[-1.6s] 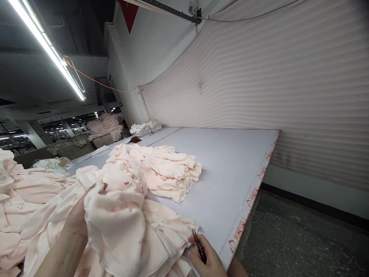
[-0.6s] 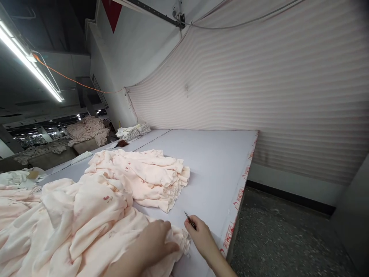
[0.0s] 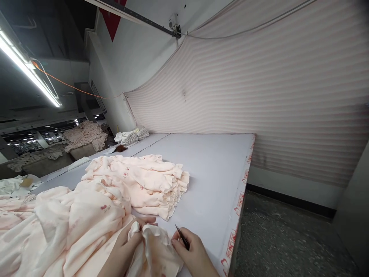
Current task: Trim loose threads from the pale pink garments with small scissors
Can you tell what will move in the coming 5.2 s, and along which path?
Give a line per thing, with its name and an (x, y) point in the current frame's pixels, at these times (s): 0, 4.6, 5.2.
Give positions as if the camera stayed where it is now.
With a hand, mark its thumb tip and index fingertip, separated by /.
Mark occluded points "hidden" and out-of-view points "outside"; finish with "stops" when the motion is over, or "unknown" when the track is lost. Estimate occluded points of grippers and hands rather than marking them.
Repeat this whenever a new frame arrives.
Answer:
small black thread scissors: (183, 238) outside (190, 235)
pale pink ruffled garment: (118, 242) (106, 256) (121, 231)
left hand: (146, 226)/(148, 232) (114, 218)/(115, 220) (170, 230)/(172, 224)
right hand: (176, 239)/(175, 245) (167, 273)/outside (178, 226)/(177, 232)

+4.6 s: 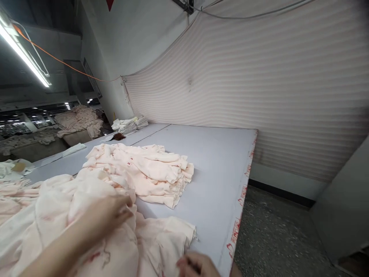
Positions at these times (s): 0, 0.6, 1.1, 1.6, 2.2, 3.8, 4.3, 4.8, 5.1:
small black thread scissors: (195, 266) (205, 224) (191, 214) (179, 224) (177, 221) (154, 252) outside (65, 209) (58, 212)
pale pink ruffled garment: (124, 245) (136, 220) (125, 221) (118, 223) (120, 224) (81, 244) (24, 269) outside outside
left hand: (129, 207)/(129, 210) (185, 220)/(185, 214) (171, 215)/(167, 221) (166, 218)/(168, 222) (164, 224)/(170, 219) unknown
right hand: (180, 256)/(180, 269) (193, 216)/(191, 221) (180, 208)/(181, 214) (168, 221)/(164, 218) (173, 224)/(168, 227) (146, 262)/(146, 262) outside (45, 213)/(49, 233) (43, 210)/(39, 224)

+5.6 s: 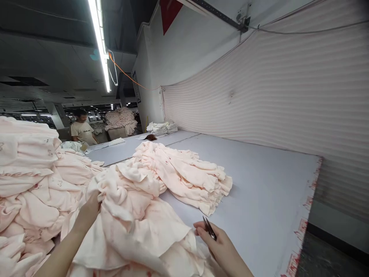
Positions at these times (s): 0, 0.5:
small black thread scissors: (209, 229) (216, 238)
pale pink ruffled garment: (135, 231) (147, 227)
left hand: (101, 198)/(104, 194) (129, 202)/(141, 189)
right hand: (198, 225)/(196, 227) (203, 236)/(202, 243)

